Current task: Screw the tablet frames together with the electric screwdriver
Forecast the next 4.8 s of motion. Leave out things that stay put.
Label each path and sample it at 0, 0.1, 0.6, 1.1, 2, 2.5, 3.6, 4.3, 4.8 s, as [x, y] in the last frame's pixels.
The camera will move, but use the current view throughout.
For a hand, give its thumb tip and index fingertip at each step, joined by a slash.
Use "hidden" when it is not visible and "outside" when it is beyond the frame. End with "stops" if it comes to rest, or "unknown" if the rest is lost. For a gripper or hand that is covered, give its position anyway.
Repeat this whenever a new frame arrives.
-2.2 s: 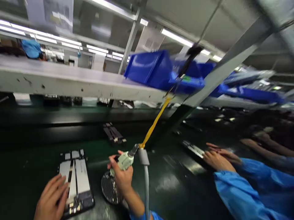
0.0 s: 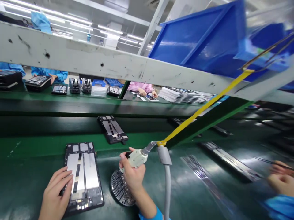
pale green electric screwdriver: [136, 158] [136, 158] [152, 165] [134, 186] [127, 186] [134, 185] [150, 164] [124, 189] [118, 199]
black tablet frame with silver panels: [83, 176] [83, 176] [83, 177] [85, 175] [86, 173] [88, 172] [87, 169] [87, 172] [85, 175]
left hand: [71, 181]/[75, 178] [70, 181]/[74, 178] [70, 180]/[74, 177] [75, 179]/[78, 177] [78, 178]/[81, 178] [79, 177]/[82, 178] [78, 175]/[77, 169] [76, 178]/[79, 173] [75, 181]/[78, 177]
right hand: [122, 153]/[130, 149] [122, 153]/[130, 149] [130, 157]/[141, 152] [112, 181]/[122, 171] [105, 183]/[116, 172] [112, 180]/[122, 166] [131, 159]/[141, 154] [105, 187]/[114, 176] [97, 197]/[106, 184]

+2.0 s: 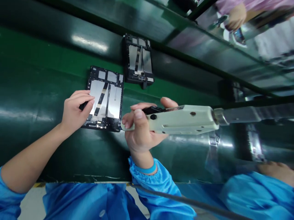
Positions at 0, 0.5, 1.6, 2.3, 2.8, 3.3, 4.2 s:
pale green electric screwdriver: [177, 120] [188, 121] [195, 107] [170, 121] [147, 127] [193, 125] [213, 133]
black tablet frame with silver panels: [104, 99] [106, 98] [103, 96] [103, 99] [101, 101] [95, 103] [100, 97]
left hand: [94, 101]/[96, 102] [95, 100]/[97, 103] [93, 99]/[92, 94] [91, 101]/[94, 98] [89, 104]/[92, 101] [94, 130]/[103, 124] [99, 129]/[106, 126]
right hand: [139, 110]/[158, 103] [150, 109]/[170, 98] [169, 97]/[187, 94] [134, 114]/[157, 106] [116, 120]/[135, 112] [160, 111]/[182, 106] [180, 119]/[202, 116]

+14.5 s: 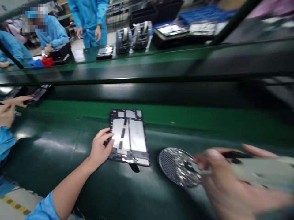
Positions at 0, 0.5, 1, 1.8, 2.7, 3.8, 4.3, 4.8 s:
pale green electric screwdriver: [257, 171] [254, 154] [223, 151] [209, 155] [269, 157] [211, 158] [220, 149] [265, 142]
black tablet frame with silver panels: [129, 136] [133, 129] [129, 127] [128, 131] [128, 128] stops
left hand: [112, 138]/[114, 134] [114, 133]/[114, 127] [132, 162]/[138, 166] [140, 160]/[143, 161] [145, 159]/[146, 158] [146, 160]/[146, 159] [141, 157]/[142, 154] [136, 154]/[140, 151]
right hand: [201, 147]/[237, 146] [201, 140]/[226, 135] [181, 141]/[201, 135] [169, 143]/[191, 138] [197, 140]/[227, 135] [163, 146]/[186, 139] [175, 138]/[196, 131] [209, 129]/[238, 127]

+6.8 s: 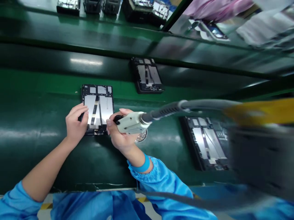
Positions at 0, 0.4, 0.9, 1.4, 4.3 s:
pale green electric screwdriver: [131, 123] [179, 116] [186, 124] [184, 124] hidden
black tablet frame with silver panels: [98, 109] [96, 108] [97, 108] [98, 109] [98, 103]
left hand: [85, 111]/[88, 110] [99, 134]/[106, 130] [99, 134]/[103, 132] [100, 136]/[105, 133] [85, 110]/[82, 107]
right hand: [106, 121]/[117, 112] [149, 112]/[166, 105] [153, 118]/[174, 110] [151, 118]/[175, 110] unknown

